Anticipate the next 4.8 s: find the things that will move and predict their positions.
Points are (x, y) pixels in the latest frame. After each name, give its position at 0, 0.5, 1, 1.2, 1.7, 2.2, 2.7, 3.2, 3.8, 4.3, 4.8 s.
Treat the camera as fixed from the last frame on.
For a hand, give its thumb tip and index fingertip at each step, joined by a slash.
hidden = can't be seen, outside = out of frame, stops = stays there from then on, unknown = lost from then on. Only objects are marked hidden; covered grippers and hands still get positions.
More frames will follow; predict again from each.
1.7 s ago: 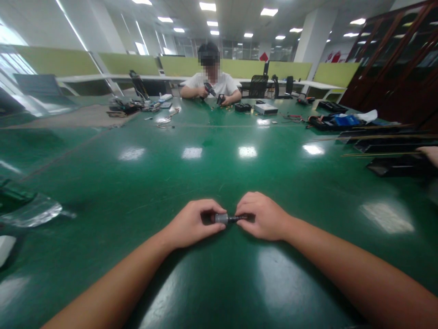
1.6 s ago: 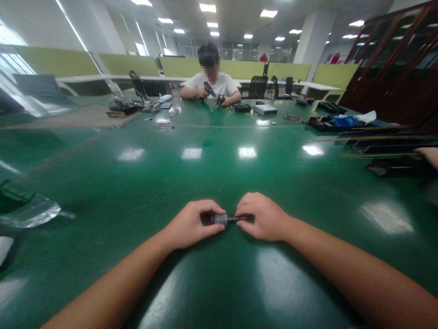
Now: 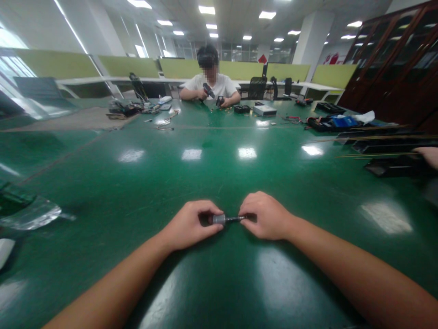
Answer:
black marker cap: (249, 217) (250, 215) (251, 214) (252, 213) (239, 218) (236, 216) (235, 216) (236, 219) stops
right hand: (243, 222)/(240, 221) (244, 221)/(240, 220) (244, 221)/(240, 219) (247, 219)/(243, 219) (233, 225)/(231, 222) (230, 222)/(229, 219) (231, 224)/(228, 222) (231, 225)/(228, 223) (232, 226)/(229, 223) stops

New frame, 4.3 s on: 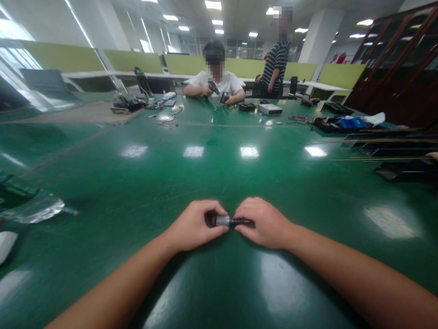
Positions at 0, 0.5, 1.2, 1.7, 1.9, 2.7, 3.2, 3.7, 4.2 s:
black marker cap: (243, 221) (245, 221) (248, 220) (251, 220) (252, 219) (255, 218) (260, 215) (255, 216) (241, 220)
right hand: (238, 229)/(235, 225) (239, 227)/(237, 225) (243, 227)/(240, 225) (244, 226)/(243, 224) (245, 225)/(244, 223) (249, 225)/(247, 223) (254, 222)/(253, 221) (248, 222)/(247, 222) (236, 228)/(233, 221)

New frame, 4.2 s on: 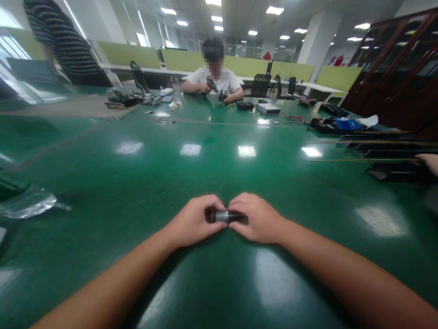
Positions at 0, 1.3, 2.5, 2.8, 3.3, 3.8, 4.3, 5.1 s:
black marker cap: (237, 217) (240, 217) (243, 218) (244, 218) (246, 218) (248, 217) (248, 215) (251, 214)
right hand: (232, 225)/(229, 217) (234, 224)/(232, 220) (236, 226)/(233, 223) (237, 225)/(235, 223) (240, 225)/(237, 223) (241, 224)/(239, 223) (242, 221)/(240, 220) (245, 219)/(243, 218)

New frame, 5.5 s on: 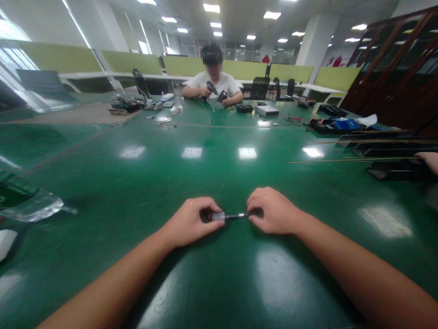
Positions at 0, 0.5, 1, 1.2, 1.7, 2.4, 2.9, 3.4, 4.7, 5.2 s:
black marker cap: (255, 212) (238, 217) (238, 218) (237, 219) (239, 218) (240, 219) (242, 218) (243, 218) (248, 217) (249, 216)
right hand: (250, 217)/(249, 217) (231, 223)/(231, 222) (232, 229)/(231, 220) (233, 228)/(230, 221) (233, 224)/(231, 221) (235, 224)/(232, 223) (237, 225)/(234, 223) (238, 224)/(236, 223) (241, 223)/(241, 222) (242, 222)/(242, 221)

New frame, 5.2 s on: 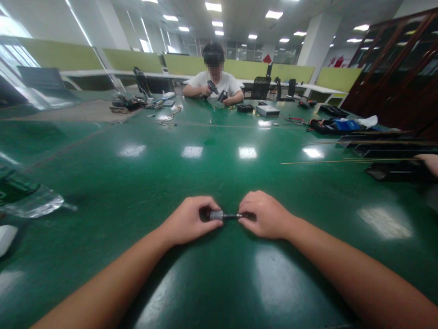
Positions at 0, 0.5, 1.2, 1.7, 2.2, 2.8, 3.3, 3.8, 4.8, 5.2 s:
black marker cap: (248, 215) (253, 214) (238, 215) (238, 216) (237, 217) (237, 217) (239, 217) (240, 217) (244, 217) (246, 217)
right hand: (241, 221)/(241, 220) (247, 219)/(246, 218) (234, 224)/(230, 216) (233, 222)/(230, 219) (232, 223)/(229, 220) (232, 222)/(230, 221) (232, 223)/(230, 221) (234, 223)/(232, 221) (238, 223)/(236, 221) (241, 221)/(238, 220)

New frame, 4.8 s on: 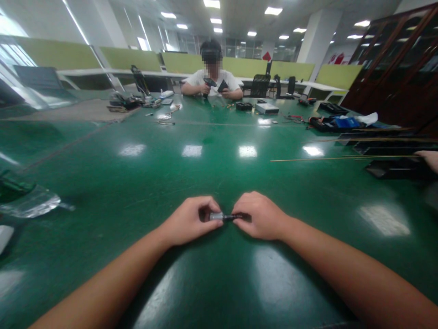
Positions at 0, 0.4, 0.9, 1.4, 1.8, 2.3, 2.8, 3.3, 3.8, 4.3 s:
black marker cap: (242, 216) (244, 216) (247, 213) (253, 211) (235, 214) (236, 216) (235, 217) (236, 216) (237, 217) (239, 217)
right hand: (236, 222)/(234, 220) (238, 221)/(236, 219) (241, 220)/(238, 218) (248, 217)/(246, 216) (226, 220)/(225, 219) (230, 221)/(227, 218) (229, 222)/(227, 218) (230, 222)/(228, 219) stops

